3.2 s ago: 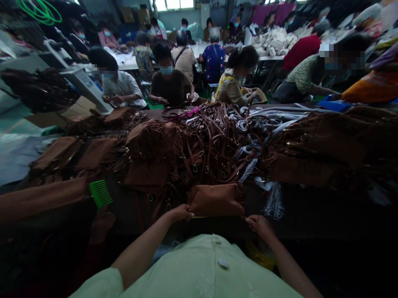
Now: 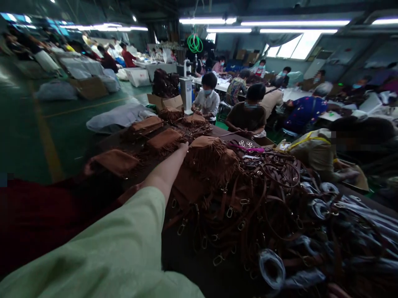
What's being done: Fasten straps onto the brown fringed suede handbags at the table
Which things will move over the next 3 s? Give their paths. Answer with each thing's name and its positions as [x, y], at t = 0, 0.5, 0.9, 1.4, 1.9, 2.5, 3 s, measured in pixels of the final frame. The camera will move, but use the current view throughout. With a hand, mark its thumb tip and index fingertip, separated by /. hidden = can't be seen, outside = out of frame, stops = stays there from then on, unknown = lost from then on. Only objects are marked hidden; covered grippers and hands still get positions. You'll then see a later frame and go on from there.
brown fringed suede handbag: [207, 150] [220, 153] [239, 221] [214, 220] [225, 263] [232, 272] [237, 288]
left hand: [194, 138]/[197, 142] [222, 166]/[219, 168] [208, 246]/[206, 222] [234, 266]/[236, 268] outside [209, 288]/[214, 266] outside/[228, 291]

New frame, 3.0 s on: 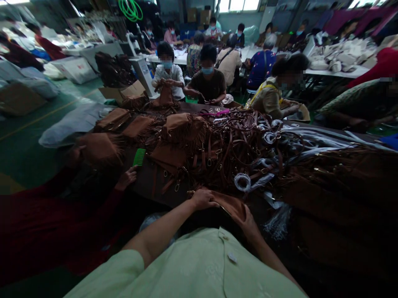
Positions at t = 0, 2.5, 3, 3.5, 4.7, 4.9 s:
brown fringed suede handbag: [225, 204] [209, 200] [213, 203] [212, 204] [216, 208] [216, 208]
left hand: [218, 206]/[214, 202] [227, 212]/[227, 213] [236, 215]/[235, 216] [234, 212]/[232, 212] [236, 212]/[235, 212] unknown
right hand: [235, 216]/[240, 208] [236, 215]/[235, 211] [267, 245]/[269, 251] [275, 272]/[272, 274] [246, 248]/[245, 258] [244, 249]/[244, 260]

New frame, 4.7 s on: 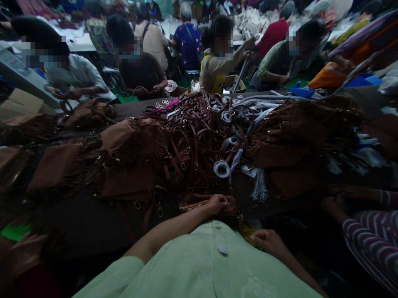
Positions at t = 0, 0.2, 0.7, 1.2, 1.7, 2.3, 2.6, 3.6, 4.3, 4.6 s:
coiled strap in white wrapping: [221, 169] [221, 169] [221, 169] [221, 169] [221, 169] [221, 169] [224, 169] [197, 191] [197, 195] [197, 195]
right hand: [252, 237]/[254, 244] [251, 238]/[254, 247] [246, 231]/[243, 227] [239, 211]/[238, 211] [226, 205]/[225, 206] [227, 203]/[226, 207] [228, 201]/[225, 204] [222, 198]/[220, 201] [220, 195]/[219, 197] [220, 195]/[218, 199]

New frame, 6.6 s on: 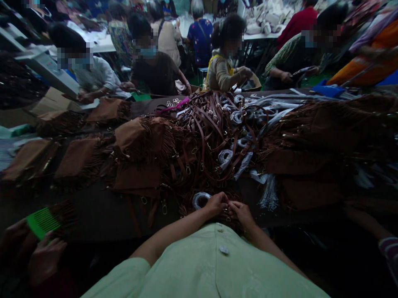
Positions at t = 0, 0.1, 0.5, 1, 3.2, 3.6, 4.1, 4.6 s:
brown fringed suede handbag: [221, 215] [221, 216] [221, 215] [211, 215] [218, 198] [221, 201] [221, 204] [217, 206]
left hand: [225, 206]/[227, 202] [225, 206]/[227, 202] [225, 208]/[227, 204] [206, 198]/[209, 196] [203, 208]/[201, 210] [208, 212]/[204, 214] [206, 220]/[201, 219] [205, 220]/[201, 219]
right hand: [228, 204]/[227, 203] [229, 205]/[227, 204] [230, 206]/[227, 209] [225, 209]/[224, 207] [222, 209]/[222, 209] [205, 219]/[208, 222] [205, 218]/[206, 219] [217, 217]/[216, 219]

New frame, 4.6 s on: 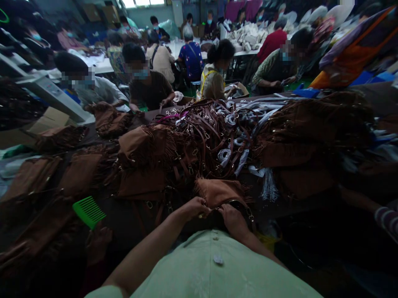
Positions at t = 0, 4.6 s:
brown fringed suede handbag: [140, 142] [210, 187]
left hand: [213, 210]/[208, 211] [198, 201]/[203, 200]

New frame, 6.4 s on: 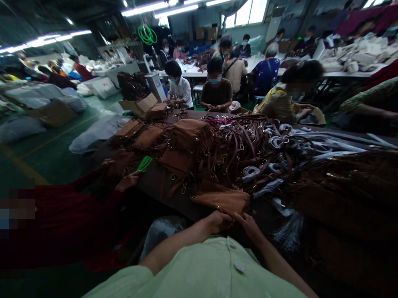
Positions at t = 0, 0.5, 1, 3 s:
left hand: [233, 221]/[234, 217] [198, 199]/[197, 199] [219, 209]/[221, 205] unknown
right hand: [235, 214]/[236, 220] [244, 210]/[246, 219] [242, 211]/[243, 222] [244, 210]/[240, 209]

